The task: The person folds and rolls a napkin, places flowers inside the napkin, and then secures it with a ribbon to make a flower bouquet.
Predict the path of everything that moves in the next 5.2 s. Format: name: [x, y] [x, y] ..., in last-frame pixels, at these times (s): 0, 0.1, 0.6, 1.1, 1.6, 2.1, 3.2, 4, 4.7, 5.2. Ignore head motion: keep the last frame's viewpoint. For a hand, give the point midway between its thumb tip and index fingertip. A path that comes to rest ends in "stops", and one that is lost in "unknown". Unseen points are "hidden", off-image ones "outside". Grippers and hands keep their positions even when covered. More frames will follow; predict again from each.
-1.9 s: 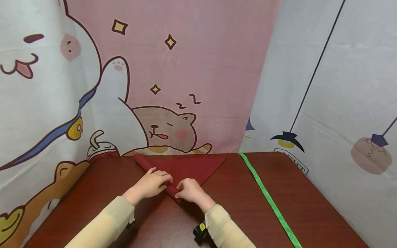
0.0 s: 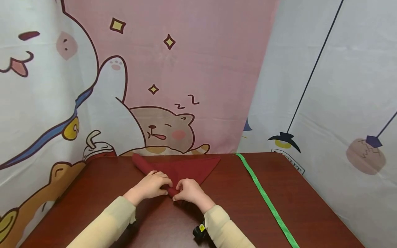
left hand: [173, 191] [173, 191] [175, 188] [175, 187] [175, 188] [174, 191] [178, 187] stops
right hand: [179, 196] [179, 196] [183, 193] [188, 191] [184, 196] [184, 200] [191, 196] [186, 194] [186, 198] [189, 193]

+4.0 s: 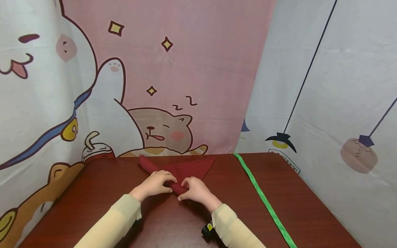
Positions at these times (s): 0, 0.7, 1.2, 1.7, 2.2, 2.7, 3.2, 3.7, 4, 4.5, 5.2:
left hand: [178, 187] [177, 188] [179, 188] [182, 187] [184, 185] [182, 187] [183, 186] [185, 188] [186, 187] [187, 187] [186, 190]
right hand: [184, 194] [184, 197] [187, 192] [190, 189] [187, 192] [186, 194] [189, 193] [194, 189] [194, 187] [190, 190] [188, 195]

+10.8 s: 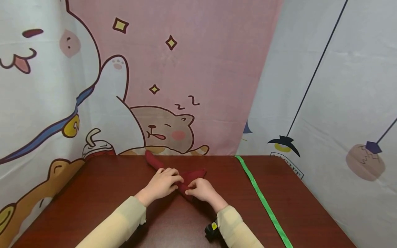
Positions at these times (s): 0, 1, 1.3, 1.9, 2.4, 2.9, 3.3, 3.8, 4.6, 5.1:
right hand: [191, 192] [192, 191] [192, 193] [190, 194] [191, 193] [194, 191] [196, 190] [198, 186] [197, 191] [200, 188]

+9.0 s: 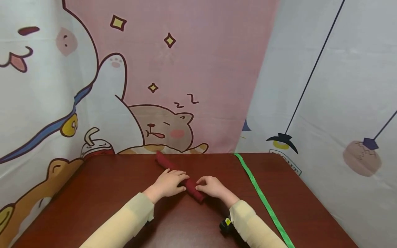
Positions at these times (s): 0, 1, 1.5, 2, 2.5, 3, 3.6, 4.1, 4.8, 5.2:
dark red cloth napkin: [182, 183] [186, 189] [186, 192] stops
green ribbon: [262, 196] [262, 196] [262, 196] [262, 196] [262, 196] [262, 196] [259, 192] [255, 192] [232, 203] [231, 211]
left hand: [191, 184] [191, 196] [190, 199] [191, 202] [191, 199] [193, 190] [193, 191] [192, 190] [199, 174] [196, 162]
right hand: [201, 187] [194, 195] [192, 200] [193, 203] [217, 182] [249, 165] [254, 175] [244, 174] [211, 173] [199, 169]

